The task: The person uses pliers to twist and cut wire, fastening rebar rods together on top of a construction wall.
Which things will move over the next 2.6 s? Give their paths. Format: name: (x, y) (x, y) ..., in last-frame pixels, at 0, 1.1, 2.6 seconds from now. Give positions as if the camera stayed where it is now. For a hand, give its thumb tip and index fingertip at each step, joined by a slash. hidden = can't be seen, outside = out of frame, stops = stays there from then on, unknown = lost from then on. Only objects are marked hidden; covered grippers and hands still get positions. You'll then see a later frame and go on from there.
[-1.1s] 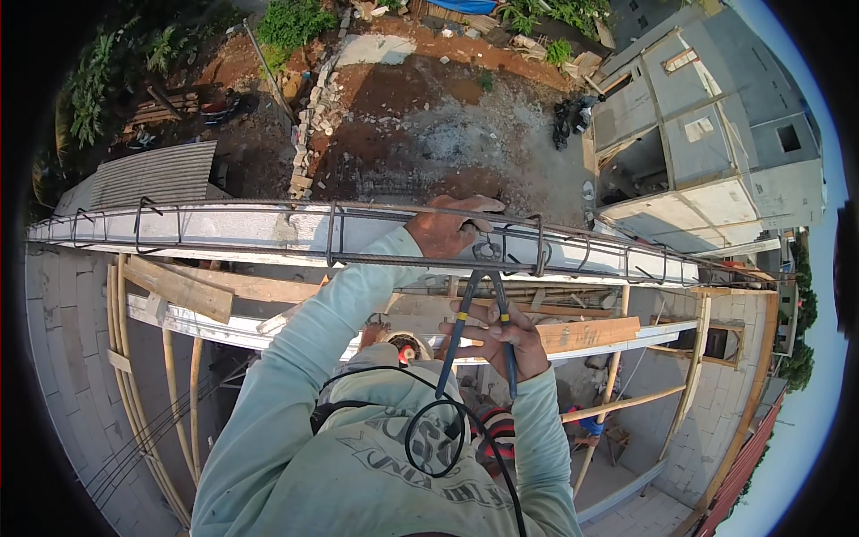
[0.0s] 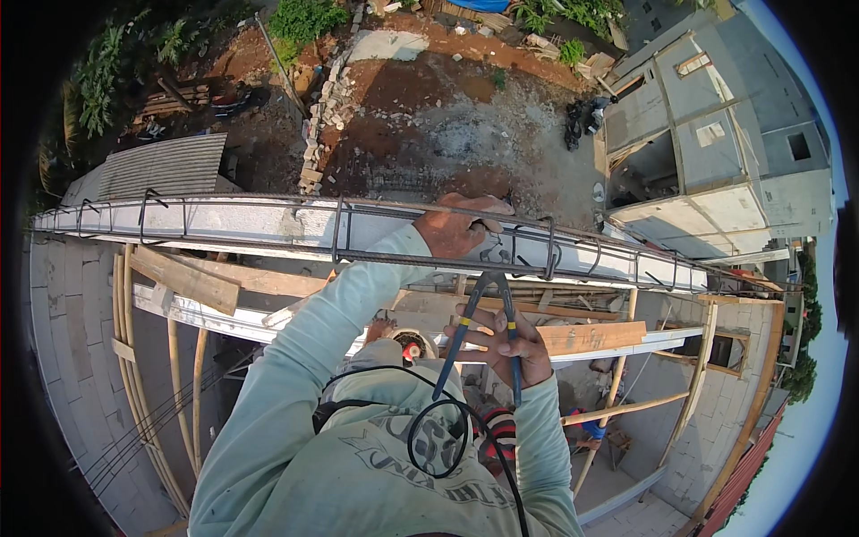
blue-handled pliers: (487, 309) (493, 305) (506, 319)
left hand: (486, 226)/(508, 210) (483, 229)/(506, 211) (474, 326)/(476, 297)
right hand: (508, 343)/(500, 323) (520, 324)/(492, 292) (520, 300)/(496, 297)

